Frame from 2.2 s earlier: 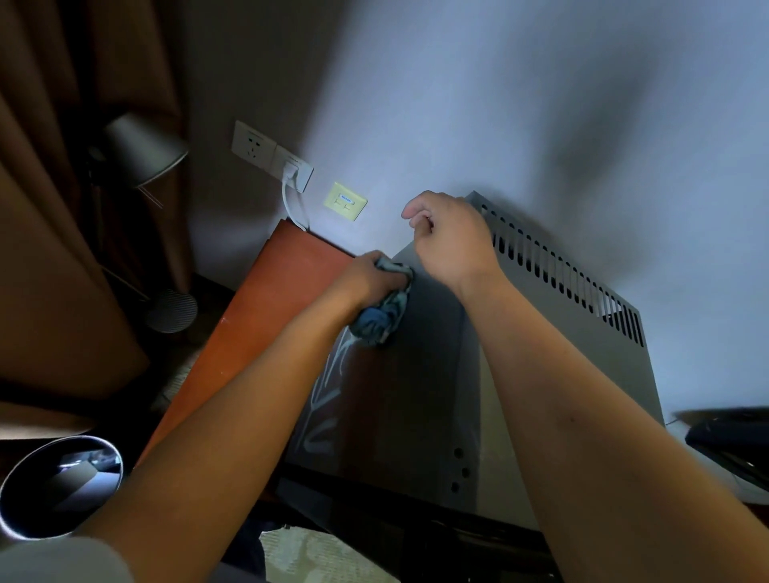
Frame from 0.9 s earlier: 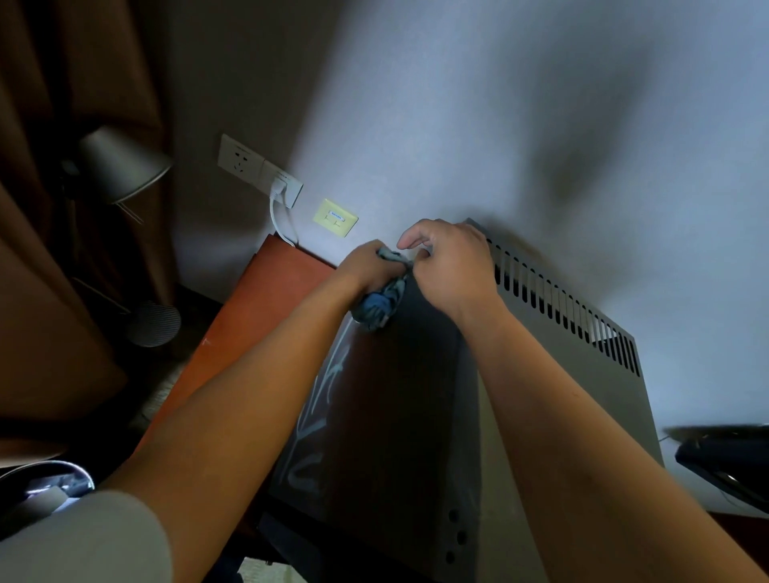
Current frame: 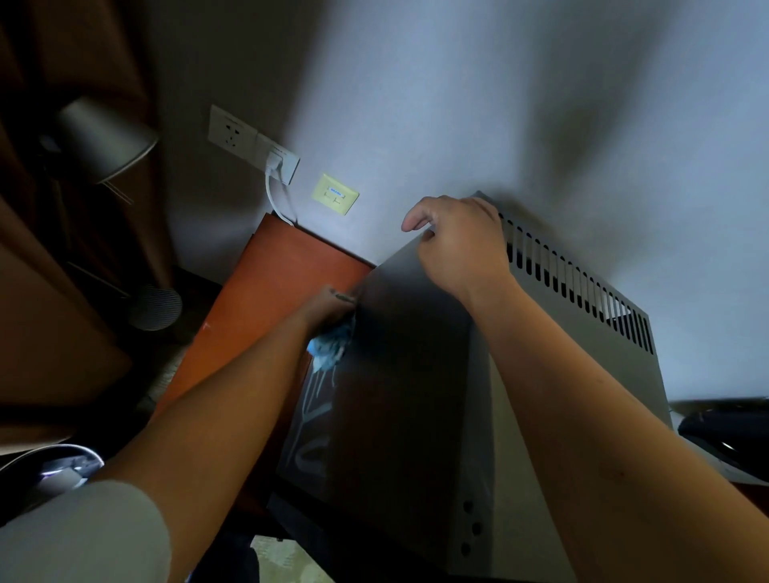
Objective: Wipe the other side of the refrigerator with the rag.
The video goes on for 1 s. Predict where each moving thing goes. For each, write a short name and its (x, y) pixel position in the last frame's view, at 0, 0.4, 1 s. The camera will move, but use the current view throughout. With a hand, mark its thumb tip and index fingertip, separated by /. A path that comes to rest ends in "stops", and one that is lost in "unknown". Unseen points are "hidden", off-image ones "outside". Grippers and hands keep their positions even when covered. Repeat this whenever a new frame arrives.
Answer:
blue-green patterned rag: (330, 345) (368, 281) (357, 308)
left hand: (351, 309)/(345, 311) (391, 249)/(379, 250) (379, 282)/(374, 277)

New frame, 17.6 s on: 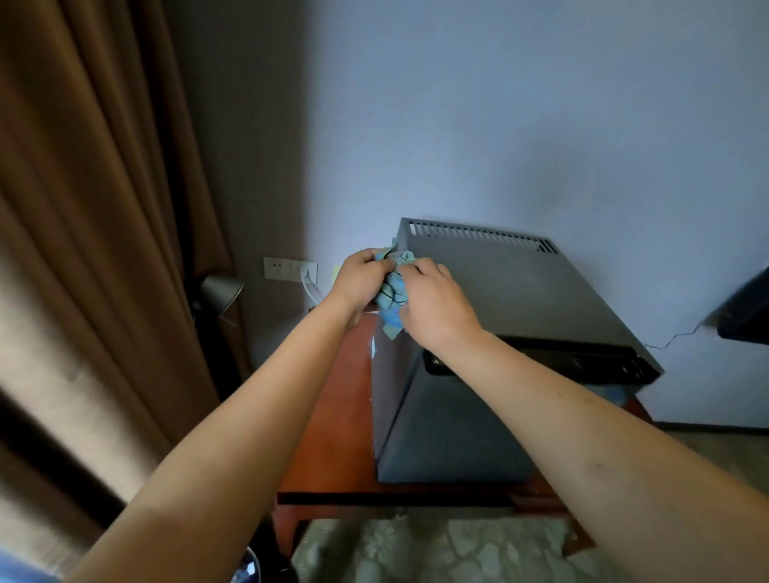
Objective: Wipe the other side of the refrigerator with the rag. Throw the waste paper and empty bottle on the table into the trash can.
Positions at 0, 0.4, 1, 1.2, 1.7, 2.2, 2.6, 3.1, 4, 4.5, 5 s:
blue-green patterned rag: (392, 292) (394, 389) (466, 514) (495, 514) (528, 357) (544, 275) (561, 271) (574, 287) (573, 289) (573, 289) hidden
right hand: (412, 301)/(404, 270) (418, 406)/(415, 364) (521, 495)/(468, 507) (559, 494)/(497, 501) (567, 351)/(545, 344) (567, 273)/(588, 245) (579, 269)/(591, 240) (613, 291)/(601, 268) (681, 389)/(666, 377) (644, 392)/(635, 386) (597, 423)/(590, 420)

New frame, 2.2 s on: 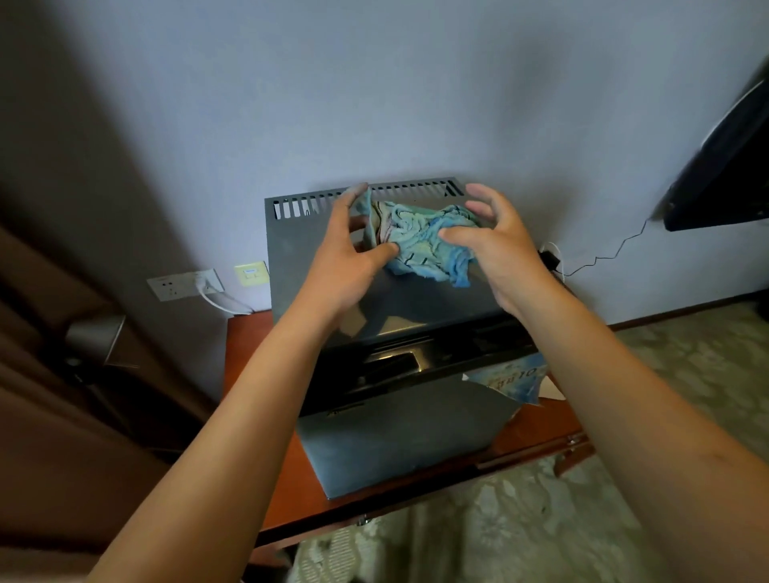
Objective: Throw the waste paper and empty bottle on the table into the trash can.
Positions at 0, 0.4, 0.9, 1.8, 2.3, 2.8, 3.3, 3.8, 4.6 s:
blue-green patterned rag: (421, 239) (447, 225) (466, 241) (466, 244) (466, 244) hidden hidden hidden hidden
long pointed brown paper scrap: (539, 385) (539, 385) (539, 385) (539, 385) (539, 385) (539, 385) (540, 383) (552, 381) (574, 492)
rectangular brown paper scrap: (524, 358) (524, 358) (524, 358) (524, 358) (524, 358) (524, 358) (518, 355) (524, 364) (578, 454)
left hand: (395, 249)/(369, 188) (430, 225)/(414, 189) (466, 239)/(422, 216) (641, 328)/(647, 323) (571, 341)/(571, 334) (539, 379)/(512, 382) (533, 386)/(516, 396) (541, 387)/(531, 388) (561, 499)/(540, 482)
right hand: (441, 233)/(464, 187) (464, 219)/(473, 176) (508, 237)/(494, 209) (612, 327)/(596, 316) (583, 327)/(573, 323) (552, 360)/(545, 358) (536, 374)/(538, 360) (549, 372)/(545, 371) (605, 472)/(591, 467)

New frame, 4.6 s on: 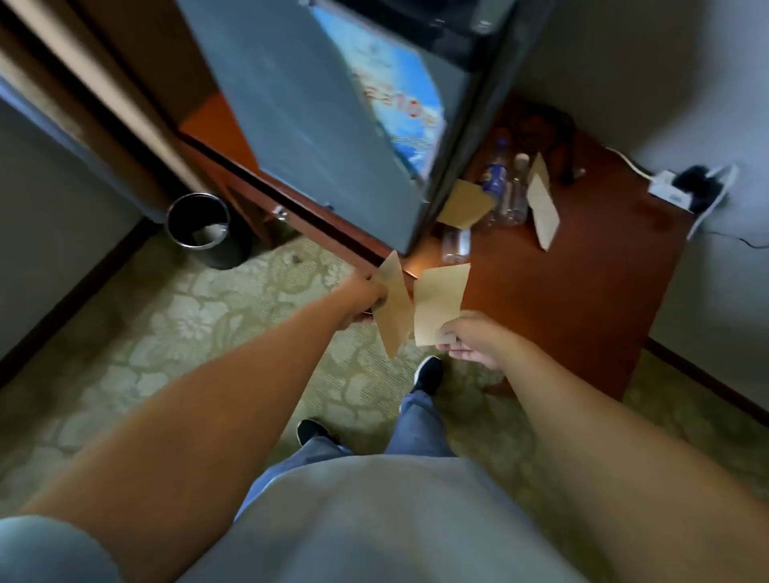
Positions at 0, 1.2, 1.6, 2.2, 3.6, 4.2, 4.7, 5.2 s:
long pointed brown paper scrap: (392, 304) (83, 207) (109, 202) (157, 212) hidden hidden hidden hidden
rectangular brown paper scrap: (440, 303) (129, 198) (148, 189) (184, 204) hidden hidden hidden hidden
left hand: (379, 301)/(385, 285) (102, 215)/(99, 213) (116, 215)/(117, 216) (166, 222)/(167, 225) (96, 223)/(106, 216) (237, 277)/(248, 270) (393, 296)/(405, 283) (487, 245)/(492, 238)
right hand: (442, 332)/(441, 323) (153, 202)/(153, 207) (169, 194)/(167, 197) (193, 211)/(191, 212) (135, 210)/(135, 213) (274, 271)/(270, 270) (418, 293)/(410, 290) (523, 259)/(518, 258)

